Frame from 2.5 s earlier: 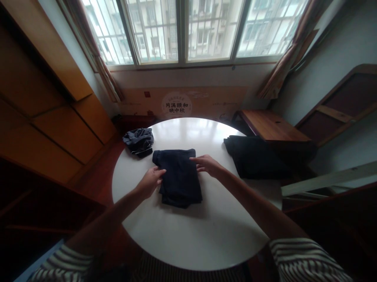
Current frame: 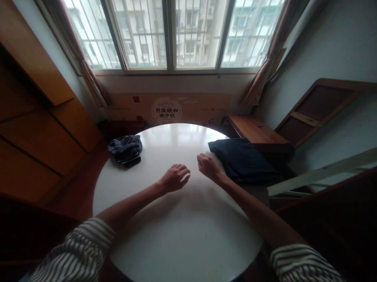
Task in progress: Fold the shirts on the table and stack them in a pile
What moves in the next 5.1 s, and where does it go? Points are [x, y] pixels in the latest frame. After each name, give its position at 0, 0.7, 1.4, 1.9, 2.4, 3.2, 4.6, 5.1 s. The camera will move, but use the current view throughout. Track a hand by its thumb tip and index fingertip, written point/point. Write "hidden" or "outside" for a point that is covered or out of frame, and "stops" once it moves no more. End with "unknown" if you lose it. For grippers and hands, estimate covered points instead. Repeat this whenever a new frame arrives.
gray polo shirt with white trim: [125, 150] [125, 150] [175, 161] [176, 175] [178, 190] [180, 178] [166, 181] [158, 186]
left hand: [190, 178]/[192, 178] [150, 152]/[145, 151] [163, 158]/[165, 160] [143, 145]/[154, 143] [165, 170]/[164, 175] [165, 167]/[166, 170] [181, 179]/[171, 193] unknown
right hand: [200, 161]/[197, 164] [198, 174]/[198, 177] [188, 174]/[189, 157] [198, 162]/[195, 161] [191, 174]/[190, 174] [195, 166]/[196, 164] [188, 188]/[181, 171] [215, 169]/[210, 171]

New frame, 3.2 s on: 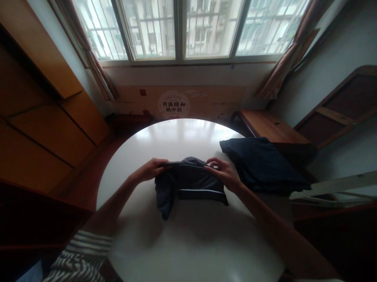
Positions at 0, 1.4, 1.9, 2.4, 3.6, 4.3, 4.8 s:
gray polo shirt with white trim: [188, 181] [173, 187] [165, 194] [174, 156] [179, 180] [180, 188] [187, 207]
left hand: [171, 168]/[173, 171] [190, 184]/[178, 199] unknown
right hand: [206, 168]/[207, 166] [198, 195]/[190, 174] [232, 177]/[225, 177] [190, 174]/[189, 168] [211, 192]/[222, 198] [209, 207]/[207, 195] [220, 198]/[217, 193]

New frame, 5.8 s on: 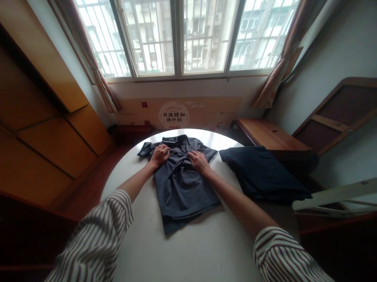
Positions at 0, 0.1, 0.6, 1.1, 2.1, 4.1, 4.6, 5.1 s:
gray polo shirt with white trim: [183, 179] [183, 179] [180, 179] [182, 179] [174, 186] [176, 199] [178, 186] [179, 178]
left hand: [170, 153]/[171, 151] [168, 157]/[170, 156] [169, 238]/[162, 222] [157, 222]/[161, 223] [131, 230]/[135, 228] [108, 255]/[121, 233] [173, 156]/[166, 149] unknown
right hand: [184, 163]/[184, 156] [185, 164]/[184, 157] [211, 212]/[205, 209] [225, 208]/[215, 209] [220, 213]/[215, 209] [238, 217]/[236, 227] [181, 170]/[182, 160] [183, 167]/[182, 158]

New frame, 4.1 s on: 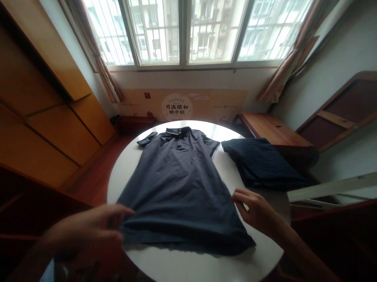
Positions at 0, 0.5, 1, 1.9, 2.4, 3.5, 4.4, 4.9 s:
gray polo shirt with white trim: [180, 183] [181, 175] [181, 167] [186, 172] [187, 172] [179, 173] stops
left hand: [120, 226]/[130, 210] [176, 146]/[170, 140] unknown
right hand: [236, 200]/[234, 209] [184, 159]/[185, 150] [186, 156]/[185, 148] [164, 233]/[152, 207] [165, 240]/[153, 210] [163, 240]/[152, 214] [162, 229]/[166, 224] [163, 226]/[156, 206]

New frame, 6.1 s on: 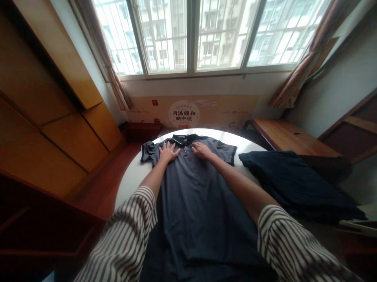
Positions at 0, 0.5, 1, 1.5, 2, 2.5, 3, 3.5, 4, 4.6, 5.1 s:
right hand: [192, 148]/[192, 144] [195, 147]/[196, 142] [225, 148]/[231, 143] [219, 148]/[224, 145] [209, 168]/[206, 159] [273, 276]/[253, 259] [267, 266]/[255, 254] [272, 258]/[262, 256] [278, 249]/[257, 232] [321, 271]/[285, 248] [319, 273]/[291, 243]

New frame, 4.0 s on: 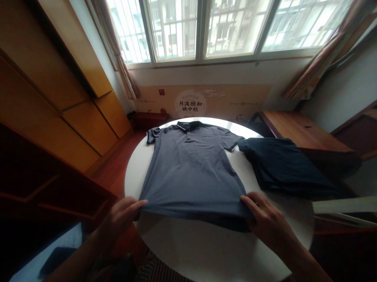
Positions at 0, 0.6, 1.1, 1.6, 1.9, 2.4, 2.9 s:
gray polo shirt with white trim: [192, 169] [192, 170] [193, 172] [193, 175] stops
left hand: [134, 208]/[146, 203] [114, 210]/[119, 214] [122, 208]/[124, 200] [130, 210]/[128, 211] [167, 152]/[169, 152] [172, 147]/[175, 142] [151, 137]/[145, 136]
right hand: [254, 212]/[239, 199] [287, 230]/[260, 211] [283, 228]/[266, 209] [273, 231]/[260, 211] [210, 167]/[208, 165] [148, 217]/[137, 211] [170, 180]/[168, 168]

